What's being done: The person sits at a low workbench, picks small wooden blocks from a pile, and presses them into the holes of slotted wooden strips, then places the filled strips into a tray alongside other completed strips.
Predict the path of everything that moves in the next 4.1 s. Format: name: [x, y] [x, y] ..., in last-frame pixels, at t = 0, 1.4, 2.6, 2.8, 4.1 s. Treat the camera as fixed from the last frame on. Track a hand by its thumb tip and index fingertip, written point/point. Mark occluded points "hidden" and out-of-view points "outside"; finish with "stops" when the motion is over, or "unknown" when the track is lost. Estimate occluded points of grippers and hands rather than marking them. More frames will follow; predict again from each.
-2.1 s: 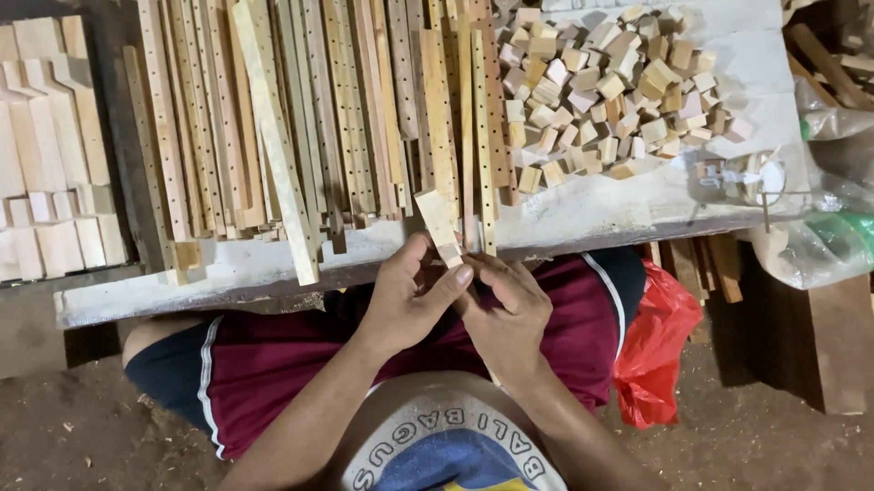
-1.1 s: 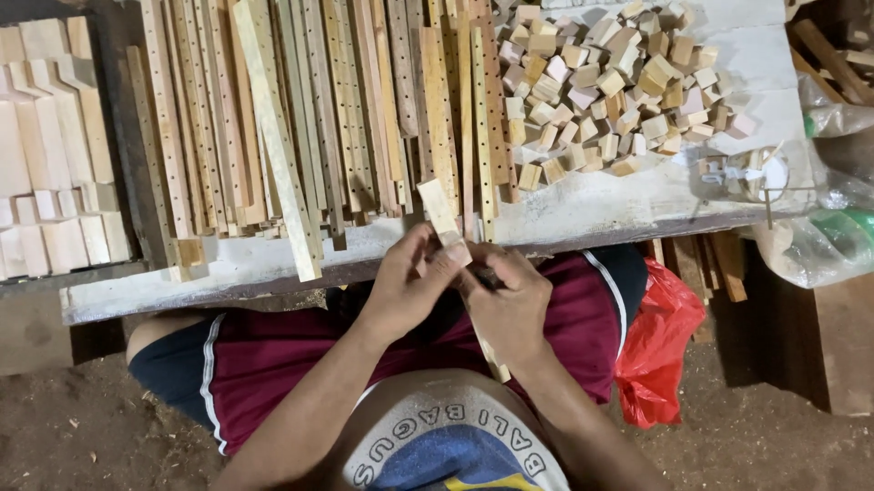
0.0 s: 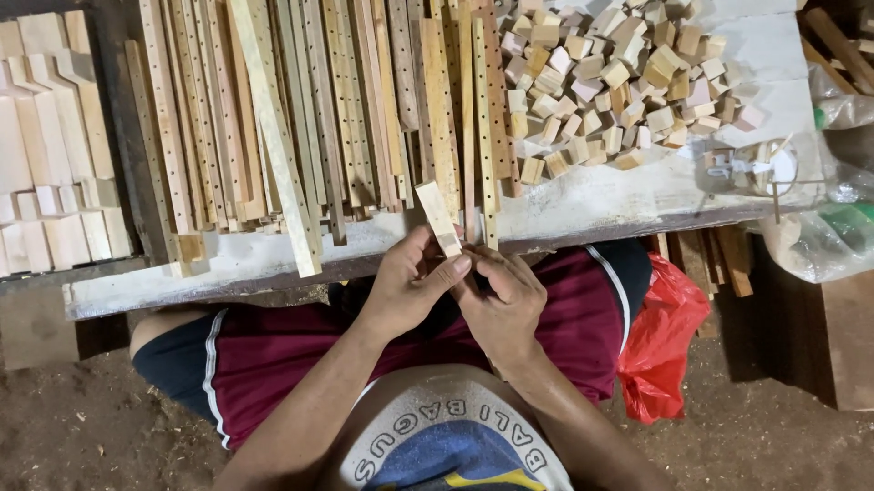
pale wooden strip with blocks: [459, 269] [172, 210] outside outside outside
left hand: [467, 257]/[462, 231] [165, 234]/[180, 223] outside outside outside
right hand: [454, 255]/[462, 263] [201, 216]/[206, 216] outside outside outside

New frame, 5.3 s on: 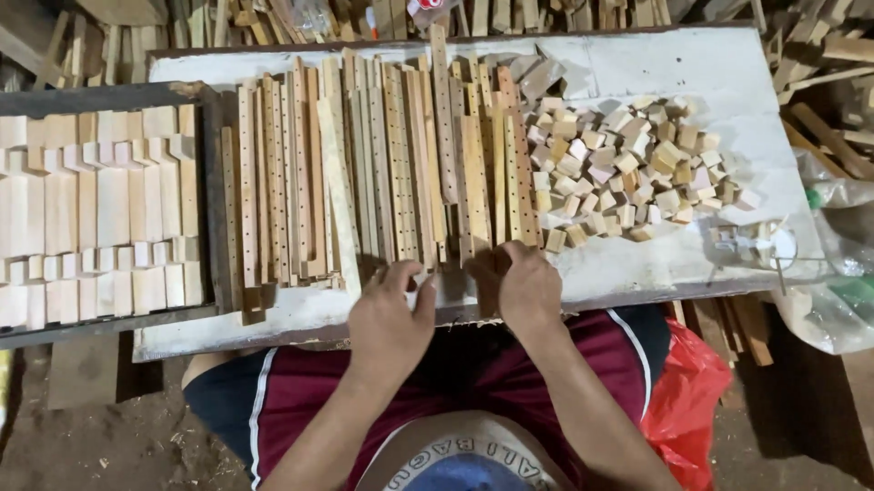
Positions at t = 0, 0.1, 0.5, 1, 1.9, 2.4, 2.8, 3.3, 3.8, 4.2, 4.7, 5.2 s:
golden wooden strip with holes: [475, 184] [475, 184] [464, 177] [474, 197] [459, 205] [451, 208] stops
small pale wooden block: hidden hidden hidden hidden hidden [623, 217] [570, 221] [554, 225] [550, 225] [578, 261] [615, 271] [673, 274]
small pinkish wooden block: hidden hidden hidden hidden hidden hidden hidden hidden [607, 180] [615, 259] hidden hidden
left hand: [436, 282]/[422, 271] [456, 291]/[441, 280] [471, 297]/[456, 288] [482, 251]/[515, 262] [542, 239]/[545, 241] [551, 236]/[551, 236] [578, 229]/[562, 210] [550, 237]/[545, 214] [544, 236]/[544, 213] [577, 267]/[570, 246] [617, 273]/[610, 256] [671, 276]/[665, 258]
right hand: [512, 267]/[501, 261] [501, 275]/[495, 276] [473, 268]/[489, 260] [494, 264]/[500, 229] [582, 209]/[592, 219] [628, 216]/[617, 233] [610, 205]/[612, 200] [594, 188]/[608, 185] [598, 191]/[605, 182] [610, 285]/[611, 263] [731, 278]/[733, 273] [774, 274]/[778, 267]

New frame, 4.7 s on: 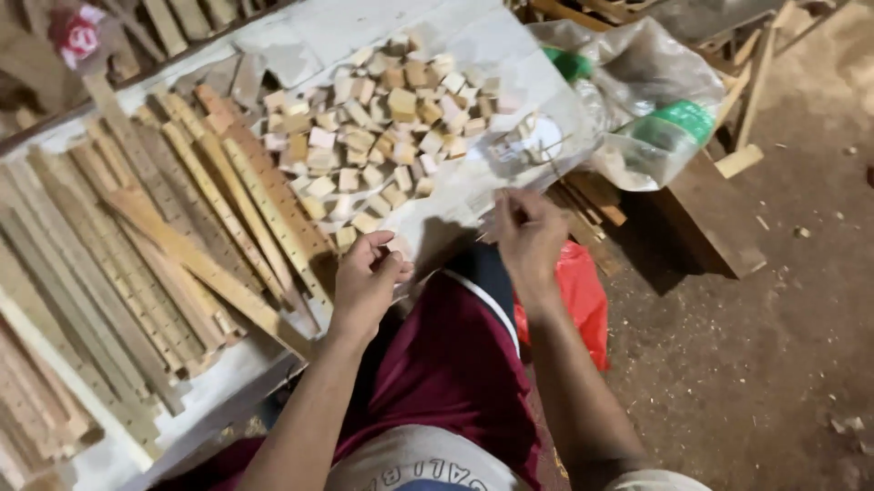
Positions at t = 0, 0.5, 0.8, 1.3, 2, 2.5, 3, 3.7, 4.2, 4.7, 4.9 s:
small pale wooden block: [397, 250] [441, 227] [436, 225] [428, 222] [404, 229] [398, 231] [402, 233] [379, 257] [383, 272] hidden hidden
small pinkish wooden block: hidden hidden hidden hidden hidden hidden hidden [391, 247] [391, 247] [386, 229] [387, 243]
thin glue applicator stick: [554, 166] [552, 158] [554, 156] [560, 154] [442, 240] [440, 249] [439, 248] [437, 223] [437, 229] [453, 223] [444, 246]
left hand: [394, 253]/[389, 235] [437, 233]/[432, 214] [433, 232]/[427, 212] [421, 232]/[417, 212] [383, 239]/[398, 213] [373, 243]/[389, 215] [377, 243]/[394, 217] [376, 267]/[370, 246] [375, 287]/[371, 275] [403, 261]/[384, 238] [395, 270]/[391, 228]
right hand: [503, 198]/[501, 194] [552, 167]/[552, 158] [559, 168]/[555, 163] [574, 161]/[559, 170] [464, 246]/[457, 250] [463, 256]/[456, 250] [462, 257]/[456, 253] [461, 236]/[454, 238] [458, 241]/[454, 247] [472, 241]/[468, 247] [468, 253]/[468, 267]

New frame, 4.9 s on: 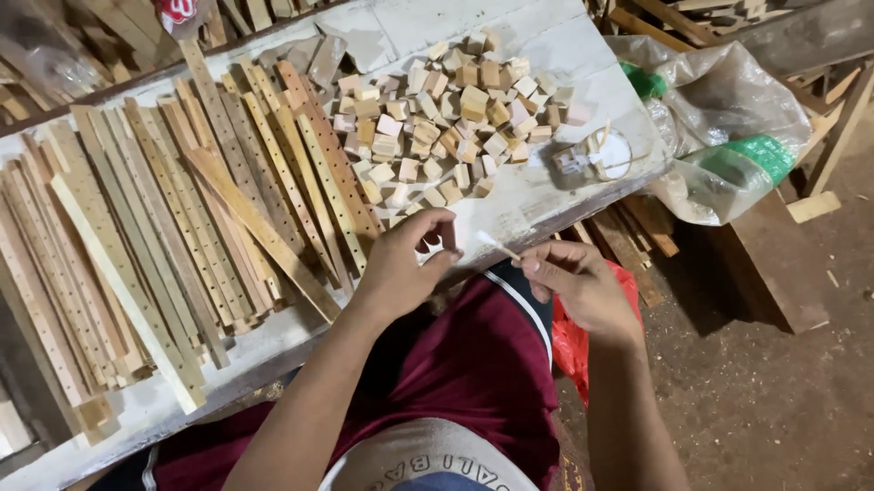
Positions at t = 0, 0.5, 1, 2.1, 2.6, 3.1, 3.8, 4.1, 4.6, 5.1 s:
golden wooden strip with holes: [264, 233] [264, 233] [264, 233] [264, 233] [264, 233] [264, 233] [252, 262] [327, 320] [363, 343] [373, 348]
small pinkish wooden block: [449, 236] [446, 253] [441, 253] [516, 209] [532, 201] [437, 225] [309, 247] [320, 294] [375, 310] [375, 325]
thin glue applicator stick: [503, 248] [481, 256] [482, 270] [623, 180] stops
left hand: [449, 263]/[453, 222] [449, 275]/[446, 231] [444, 275]/[442, 230] [518, 232]/[509, 196] [534, 221]/[524, 187] [355, 242]/[338, 217] [255, 266]/[229, 266] [311, 324]/[306, 328] [353, 335]/[341, 308] [366, 355]/[361, 309]
right hand: [526, 258]/[524, 272] [506, 270]/[500, 270] [504, 283]/[501, 273] [625, 196]/[630, 192] [578, 197]/[561, 214] [453, 229]/[451, 246] [329, 242]/[333, 260] [343, 288]/[348, 297] [394, 307]/[396, 314] [387, 336]/[399, 324]

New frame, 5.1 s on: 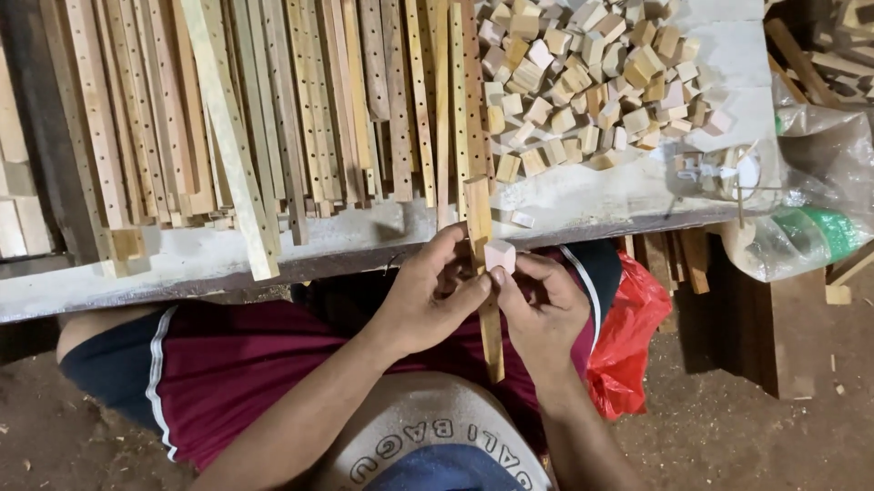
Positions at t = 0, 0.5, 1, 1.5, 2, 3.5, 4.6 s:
small pinkish wooden block: [500, 256] [486, 262] [473, 258] [471, 260] [472, 258] [488, 248] [472, 251]
left hand: [483, 283]/[486, 235] [494, 282]/[483, 235] [484, 274]/[476, 241] [477, 274]/[473, 242] [478, 272]/[471, 235] [492, 282]/[475, 221] [489, 261]/[481, 234]
right hand: [495, 272]/[511, 264] [490, 276]/[503, 280] [473, 274]/[485, 271] [474, 272]/[482, 268] [475, 269]/[479, 265] [470, 258]/[492, 241] [474, 262]/[485, 274]

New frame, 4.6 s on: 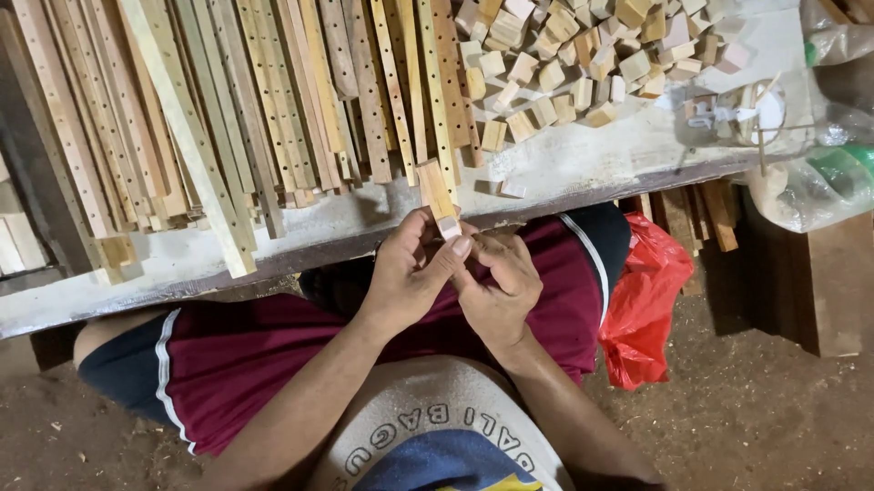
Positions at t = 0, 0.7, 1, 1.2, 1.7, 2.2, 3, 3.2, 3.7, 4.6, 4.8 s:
golden wooden strip with holes: [459, 254] [461, 257] [460, 258] [460, 258] [389, 197] [370, 259] [405, 223] [437, 246] [438, 264] [442, 269] [443, 269]
small pale wooden block: [512, 190] [512, 190] [512, 190] [512, 190] [512, 190] [523, 188] [542, 186] [535, 189] [450, 241] [437, 250] [441, 251]
small pinkish wooden block: [449, 229] [452, 233] [450, 232] [450, 234] [324, 140] [386, 215] [463, 308] [482, 328] [468, 339] hidden hidden
left hand: [466, 239]/[458, 210] [467, 244]/[461, 217] [468, 245]/[462, 219] [468, 245]/[462, 220] [348, 145]/[349, 135] [370, 284]/[346, 287] [391, 209]/[389, 178] [433, 243]/[426, 200] [434, 269]/[431, 200] [447, 266]/[434, 228] [448, 267]/[431, 222]
right hand: [454, 241]/[466, 253] [453, 245]/[467, 257] [453, 248]/[467, 259] [450, 248]/[466, 260] [464, 260]/[460, 277] [437, 235]/[434, 233] [534, 201]/[561, 188] [527, 206]/[543, 191] [440, 259]/[464, 245] [443, 263]/[454, 266] [444, 263]/[455, 266]

